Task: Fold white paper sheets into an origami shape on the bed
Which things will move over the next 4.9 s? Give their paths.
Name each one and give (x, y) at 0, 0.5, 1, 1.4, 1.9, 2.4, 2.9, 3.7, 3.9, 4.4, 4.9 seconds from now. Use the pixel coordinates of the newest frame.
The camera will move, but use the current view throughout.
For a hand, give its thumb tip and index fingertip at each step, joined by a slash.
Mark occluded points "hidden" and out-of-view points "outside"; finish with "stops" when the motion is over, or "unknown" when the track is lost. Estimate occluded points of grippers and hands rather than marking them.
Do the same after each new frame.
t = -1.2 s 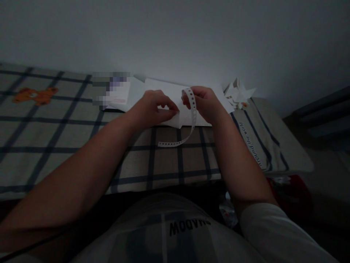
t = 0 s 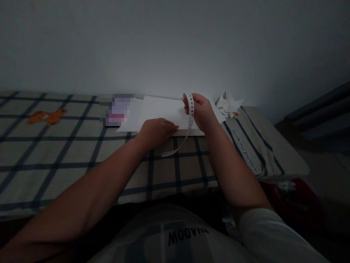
perforated white paper strip: (191, 123) (185, 124) (172, 121) (163, 113) (168, 121) (170, 128) (175, 127) (176, 126) (174, 127) (176, 129) (175, 126)
left hand: (175, 130)/(177, 131) (180, 124)/(183, 122) (178, 120)/(178, 123) (160, 102)/(164, 98) (172, 112)/(173, 113) (175, 119)/(173, 119) (174, 120)/(172, 122) (175, 120)/(172, 120) stops
right hand: (184, 97)/(181, 102) (183, 101)/(183, 102) (181, 104)/(182, 106) (169, 120)/(170, 121) (173, 108)/(169, 105) (171, 111)/(170, 111) (174, 108)/(172, 108) (173, 112)/(170, 112) stops

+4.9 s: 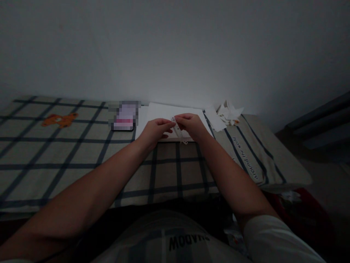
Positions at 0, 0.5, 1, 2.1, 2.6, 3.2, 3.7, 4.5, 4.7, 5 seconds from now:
left hand: (177, 124)/(173, 126) (176, 125)/(172, 127) (176, 123)/(173, 122) (182, 132)/(179, 137) (180, 128)/(174, 132) (182, 133)/(178, 134) (182, 135)/(178, 127) (182, 140)/(181, 132) (183, 138)/(181, 133) (182, 133)/(179, 136)
right hand: (174, 119)/(174, 120) (172, 120)/(174, 123) (172, 120)/(174, 122) (180, 110)/(182, 114) (181, 110)/(183, 112) (183, 107)/(185, 110) (184, 106)/(186, 109) (182, 110)/(184, 108) stops

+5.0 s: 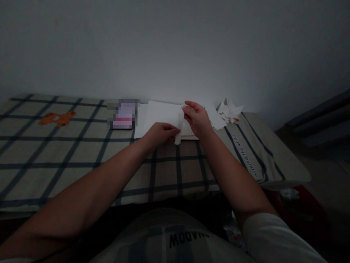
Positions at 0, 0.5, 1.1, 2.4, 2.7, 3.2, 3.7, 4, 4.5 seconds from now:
perforated white paper strip: (179, 126) (180, 126) (180, 127) (180, 127) (179, 128) (179, 128) (180, 128) (180, 128) (173, 120)
left hand: (182, 131)/(179, 134) (181, 135)/(179, 131) (180, 137)/(180, 130) (181, 133)/(178, 137) (182, 136)/(179, 136) (181, 136)/(178, 135) (181, 137)/(179, 136) (181, 131)/(179, 133) (170, 118)/(168, 122)
right hand: (182, 107)/(185, 103) (182, 109)/(184, 103) (182, 110)/(183, 103) (182, 109)/(184, 104) (181, 109)/(184, 104) (182, 108)/(184, 104) (183, 108)/(184, 103) (182, 107)/(184, 101) (176, 115)/(175, 106)

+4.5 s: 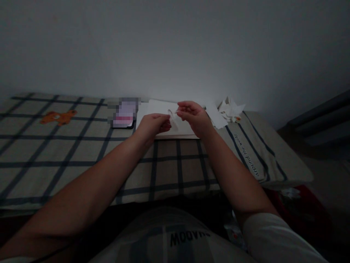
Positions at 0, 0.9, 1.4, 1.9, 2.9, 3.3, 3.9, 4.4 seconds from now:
perforated white paper strip: (173, 118) (169, 115) (170, 115) (171, 116) (169, 117) (174, 124) (174, 126) (172, 122)
left hand: (171, 117)/(169, 120) (169, 111)/(170, 114) (166, 108)/(167, 111) (169, 108)/(167, 112) (168, 109)/(166, 112) (175, 117)/(173, 120) (175, 119)/(173, 120) (173, 115)/(171, 117)
right hand: (176, 114)/(176, 105) (171, 121)/(174, 116) (173, 117)/(173, 122) (173, 117)/(173, 122) (170, 123)/(171, 126) (175, 114)/(175, 118) stops

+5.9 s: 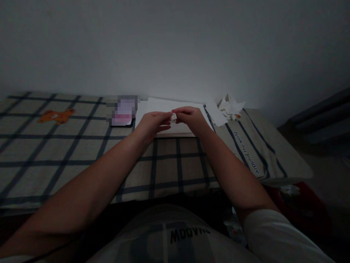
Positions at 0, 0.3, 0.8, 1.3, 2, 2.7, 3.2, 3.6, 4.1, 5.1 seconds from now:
perforated white paper strip: (173, 117) (172, 117) (171, 119) (170, 118) (172, 115) (171, 117) (171, 115) (172, 116) (170, 115) (208, 114)
left hand: (173, 114)/(170, 117) (172, 116)/(170, 117) (173, 116)/(171, 117) (172, 114)/(170, 116) (172, 114)/(171, 116) (172, 116)/(171, 118) (174, 116)/(172, 116) (174, 116)/(172, 117) (170, 114)/(170, 116) (176, 133)/(178, 128)
right hand: (174, 115)/(172, 113) (174, 114)/(171, 111) (173, 115)/(173, 117) (171, 117)/(173, 118) (172, 114)/(174, 114) (172, 116)/(173, 115) (173, 114)/(172, 113) (172, 115)/(173, 119) (170, 115)/(173, 116) (211, 115)/(209, 114)

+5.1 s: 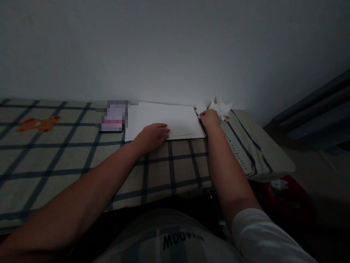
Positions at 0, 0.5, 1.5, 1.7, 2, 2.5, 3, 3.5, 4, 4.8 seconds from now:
white lined paper sheet: (164, 121) (164, 120) (163, 117) (162, 117) (160, 119) (155, 110) (156, 102) (161, 120) (161, 128) (161, 124)
left hand: (168, 136)/(170, 132) (168, 134)/(169, 134) (155, 115)/(147, 101) (158, 115)/(130, 92) (165, 121)/(143, 92) (166, 122)/(158, 111) (150, 107)/(149, 107) (152, 107)/(152, 108) (156, 112)/(153, 112) (155, 111)/(154, 115)
right hand: (202, 117)/(200, 116) (178, 118)/(178, 119) (183, 111)/(181, 113) (184, 105)/(181, 107) (180, 109)/(175, 117) (175, 108)/(171, 114) (173, 108)/(176, 110) (188, 96)/(186, 105) (171, 113)/(173, 114) (173, 112)/(173, 114)

